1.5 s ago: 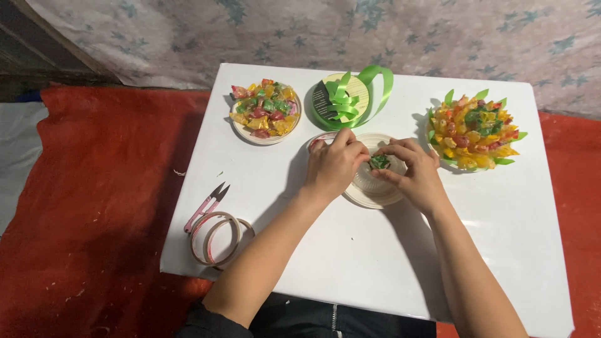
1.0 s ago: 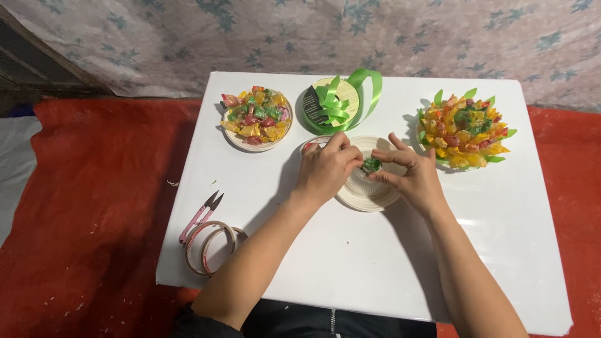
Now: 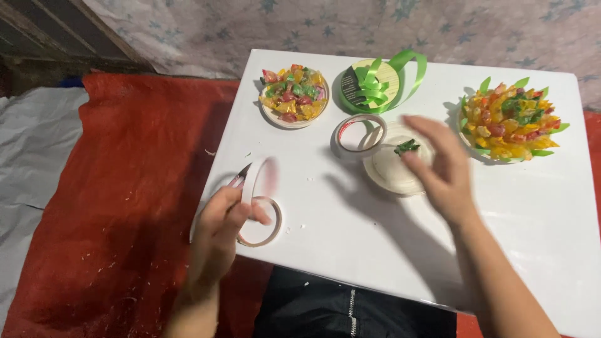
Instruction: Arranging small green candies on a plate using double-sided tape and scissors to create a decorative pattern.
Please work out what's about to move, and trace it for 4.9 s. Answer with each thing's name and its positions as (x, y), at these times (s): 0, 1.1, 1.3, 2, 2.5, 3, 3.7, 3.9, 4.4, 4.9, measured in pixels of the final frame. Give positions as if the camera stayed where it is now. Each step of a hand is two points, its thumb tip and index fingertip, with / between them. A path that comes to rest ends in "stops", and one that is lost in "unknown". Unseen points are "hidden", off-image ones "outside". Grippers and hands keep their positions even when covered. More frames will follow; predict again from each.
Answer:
thin double-sided tape roll: (260, 186) (366, 159) (375, 159) (381, 160) (405, 157) (363, 153) (348, 166) (341, 166) (350, 165) (343, 163)
thin double-sided tape roll: (257, 221) (257, 221) (257, 221) (257, 221) (255, 218) (307, 198) (339, 187) (333, 185) (345, 176) (341, 168)
left hand: (249, 201)/(259, 219) (361, 192)/(379, 150) (363, 193)/(380, 150) (357, 196)/(368, 154) (266, 235)/(270, 208) (295, 231)/(295, 230) (309, 223)/(341, 203) (313, 222)/(334, 206) (304, 211)/(295, 153) (306, 194)/(324, 159)
right hand: (403, 155)/(407, 122) (377, 164)/(366, 146) (387, 164)/(382, 161) (398, 156)/(392, 126) (429, 153)/(422, 125) (361, 181)/(354, 154) (376, 209)/(365, 147) (371, 207)/(362, 145) (374, 198)/(382, 137) (368, 187)/(370, 134)

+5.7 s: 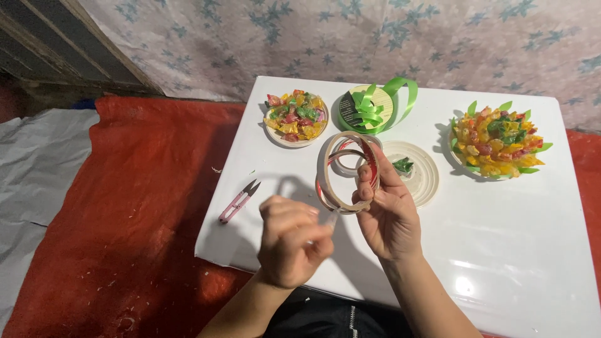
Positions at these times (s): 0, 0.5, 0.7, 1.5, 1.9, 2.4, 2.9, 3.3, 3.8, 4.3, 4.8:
thin double-sided tape roll: (344, 182) (333, 190) (327, 187) (329, 187) (324, 190) (313, 213) (331, 199) (332, 194) (332, 190) (293, 220) (280, 220)
thin double-sided tape roll: (348, 172) (337, 174) (347, 162) (359, 160) (349, 162) (216, 199) (29, 329) outside hidden hidden hidden
left hand: (324, 227)/(323, 226) (304, 223)/(308, 222) (329, 249)/(343, 253) (337, 254)/(343, 253) (332, 250)/(338, 249) (166, 192)/(181, 187) (7, 322)/outside outside (124, 303)/(120, 308) (273, 208)/(284, 190) (270, 211)/(266, 192)
right hand: (373, 197)/(372, 149) (366, 198)/(362, 153) (366, 194)/(364, 145) (367, 195)/(361, 152) (361, 194)/(353, 156) (305, 222)/(300, 185) (368, 179)/(346, 155) (376, 172)/(348, 156) (381, 169)/(347, 155) (322, 199)/(311, 181) (395, 176)/(414, 148)

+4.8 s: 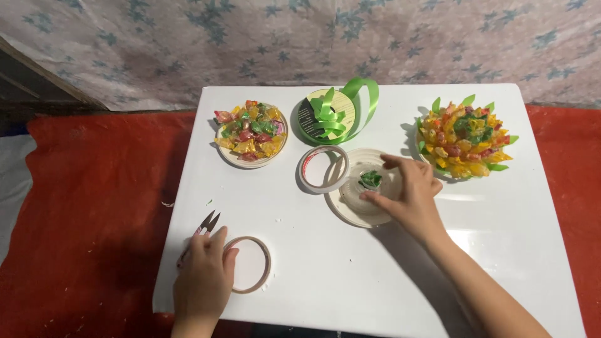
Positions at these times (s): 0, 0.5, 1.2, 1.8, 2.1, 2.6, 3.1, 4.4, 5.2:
left hand: (234, 250)/(227, 229) (330, 219)/(330, 193) (355, 187)/(349, 187) (359, 181)/(353, 172) (362, 186)/(352, 167) (359, 185)/(359, 181) (362, 182)/(357, 176) (358, 177)/(353, 176) (358, 179)/(352, 179)
right hand: (365, 196)/(382, 162) (371, 195)/(363, 167) (360, 194)/(360, 171) (364, 196)/(369, 156) (368, 191)/(374, 171) (371, 195)/(370, 174) (365, 190)/(374, 173) (368, 191)/(373, 171) (363, 196)/(365, 179)

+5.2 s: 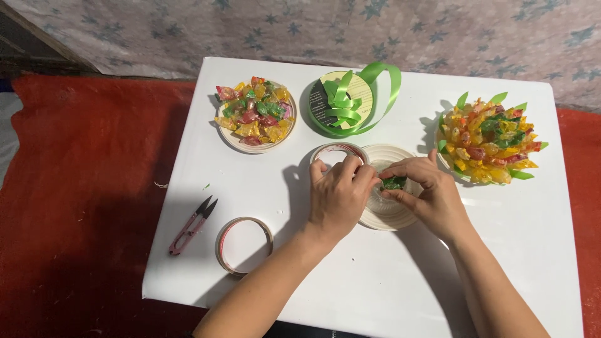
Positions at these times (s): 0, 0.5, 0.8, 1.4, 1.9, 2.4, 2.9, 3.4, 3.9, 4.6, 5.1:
pink thread snip scissors: (193, 226) (193, 226) (194, 220) (198, 209) (382, 185) hidden hidden hidden hidden hidden (382, 185)
left hand: (376, 177)/(369, 176) (373, 184)/(360, 157) (247, 212)/(231, 179) (194, 231)/(198, 203) (368, 177)/(369, 171) (388, 172)/(381, 180) (399, 179)/(385, 176) (398, 176)/(387, 175) (398, 175)/(391, 173) (397, 170)/(390, 173) (390, 204)/(361, 184)
right hand: (379, 196)/(384, 177) (385, 198)/(394, 143) (390, 193)/(399, 151) (393, 191)/(394, 166) (397, 194)/(402, 164) (392, 193)/(398, 169) (391, 194)/(398, 174) (391, 193)/(398, 174) (391, 193)/(397, 174) (391, 193)/(397, 176) (389, 193)/(395, 165)

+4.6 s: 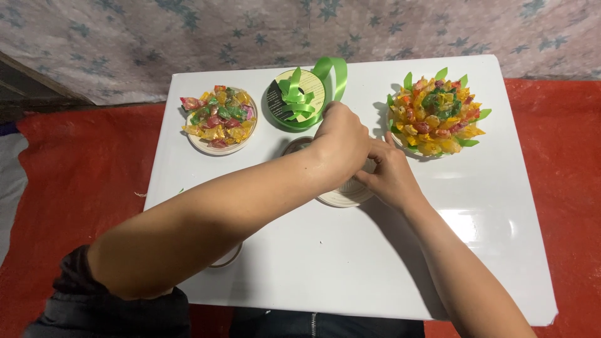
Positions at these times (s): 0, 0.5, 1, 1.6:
thicker white double-sided tape roll: (303, 155) (304, 157) (259, 152) (192, 180)
pink thread snip scissors: hidden (321, 162) (270, 166) (204, 198)
left hand: (339, 148)/(335, 152) (329, 178)/(308, 165) (266, 174)/(261, 175) (205, 200)/(196, 203)
right hand: (343, 172)/(347, 156) (338, 171)/(341, 144) (339, 172)/(335, 148) (335, 167)/(335, 161)

